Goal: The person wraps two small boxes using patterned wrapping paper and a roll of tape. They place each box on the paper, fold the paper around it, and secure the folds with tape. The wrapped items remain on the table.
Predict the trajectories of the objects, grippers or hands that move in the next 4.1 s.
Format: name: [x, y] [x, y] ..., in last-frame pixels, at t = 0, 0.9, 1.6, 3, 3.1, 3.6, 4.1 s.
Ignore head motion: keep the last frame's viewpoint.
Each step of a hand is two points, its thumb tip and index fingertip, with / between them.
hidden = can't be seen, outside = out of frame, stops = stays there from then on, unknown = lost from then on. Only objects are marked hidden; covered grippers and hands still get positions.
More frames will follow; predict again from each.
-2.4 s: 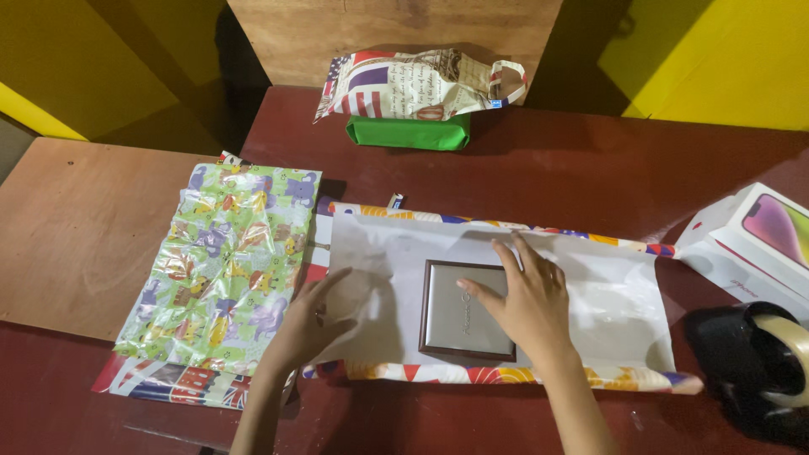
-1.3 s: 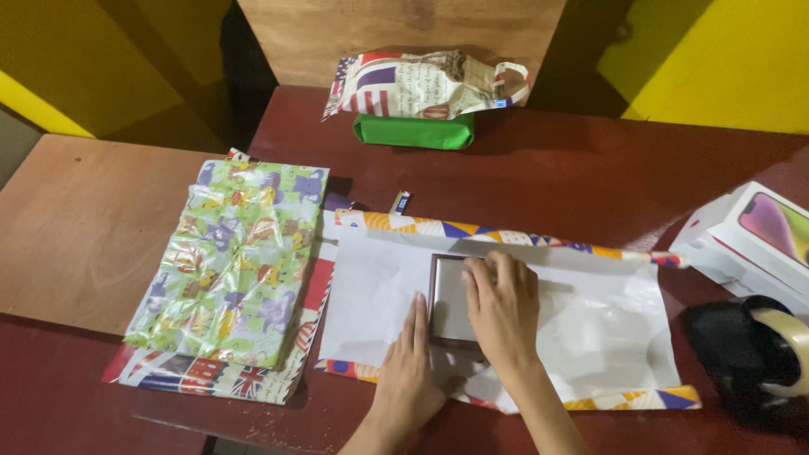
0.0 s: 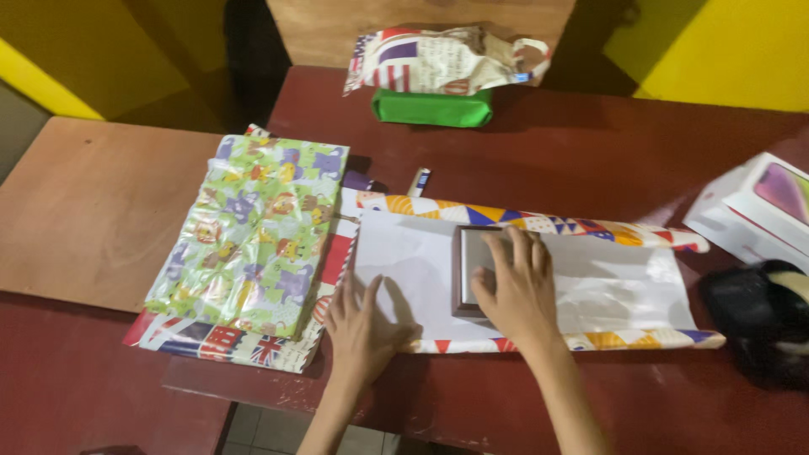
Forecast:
small silver box with brown frame: [493, 273] [491, 279] [489, 276] [489, 279] [492, 281] [508, 283] [487, 281]
geometric patterned wrapping paper: [525, 281] [529, 273] [524, 274] [557, 273] [559, 272] [564, 278] [529, 271]
left hand: [410, 330]/[376, 274] [383, 308]/[392, 242] [409, 355]/[398, 363] [440, 333]/[447, 244] [457, 331]/[464, 249] [486, 298]/[487, 256] [443, 272]/[414, 242]
right hand: [479, 270]/[491, 235] [481, 249]/[478, 214] [481, 246]/[480, 224] [490, 249]/[480, 209] [502, 248]/[487, 205] [503, 246]/[512, 232] [482, 305]/[499, 259]

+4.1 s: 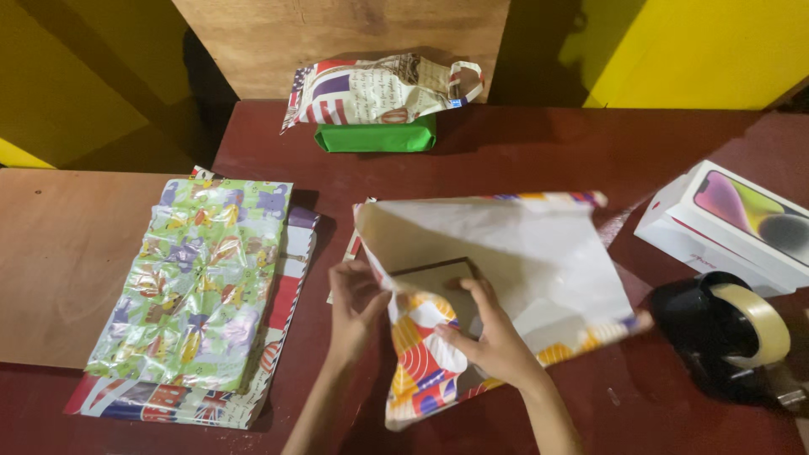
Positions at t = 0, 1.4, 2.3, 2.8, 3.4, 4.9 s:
small silver box with brown frame: [442, 305] [480, 299] [465, 297] [455, 286] [469, 287] [454, 306]
geometric patterned wrapping paper: [487, 291] [459, 273] [448, 270] [444, 268] [443, 264] [439, 275]
left hand: [395, 299]/[368, 268] [367, 309]/[346, 272] [475, 300]/[465, 264] [469, 292]/[453, 258] [481, 298]/[463, 257] [497, 325]/[504, 302]
right hand: [438, 330]/[455, 281] [505, 321]/[512, 309] [530, 343]/[525, 343] [547, 328]/[540, 330] [553, 338]/[544, 325] [539, 334]/[536, 341]

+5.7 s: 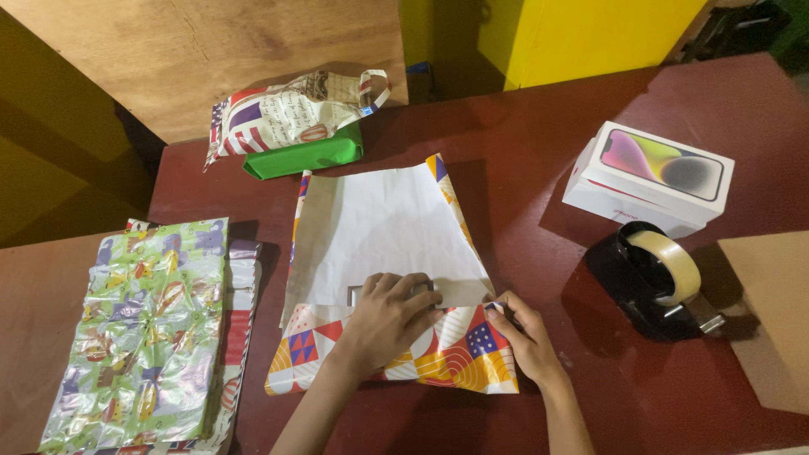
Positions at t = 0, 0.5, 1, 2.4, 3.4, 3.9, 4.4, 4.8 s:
geometric patterned wrapping paper: [386, 278] [384, 280] [382, 280] [371, 286] [388, 282] stops
left hand: [438, 315]/[436, 298] [433, 310]/[430, 294] [433, 311]/[428, 295] [429, 307]/[420, 271] [310, 318]/[296, 289] [279, 306]/[282, 292] [363, 322]/[348, 288] [361, 326]/[335, 303]
right hand: [490, 313]/[492, 321] [484, 304]/[488, 307] [483, 367]/[495, 361] [455, 297]/[455, 258] [374, 315]/[382, 284] [376, 314]/[382, 286] [379, 317]/[385, 284] [409, 317]/[436, 308]

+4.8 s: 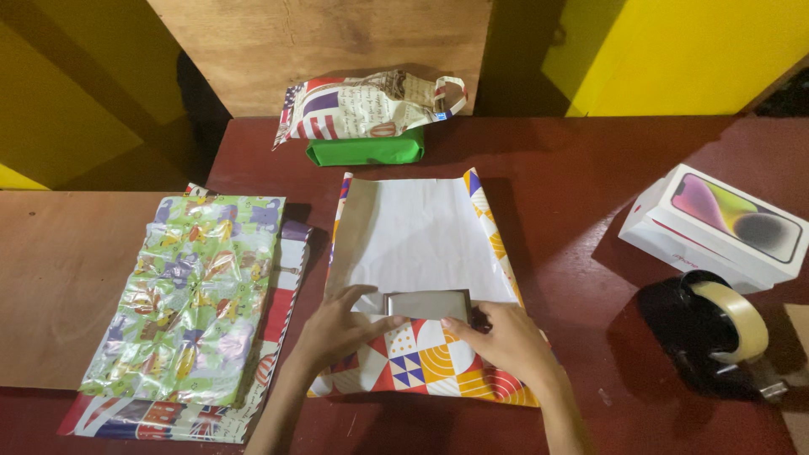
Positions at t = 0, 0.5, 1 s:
right hand: [447, 325]/[471, 319] [458, 304]/[473, 337] [458, 310]/[479, 342]

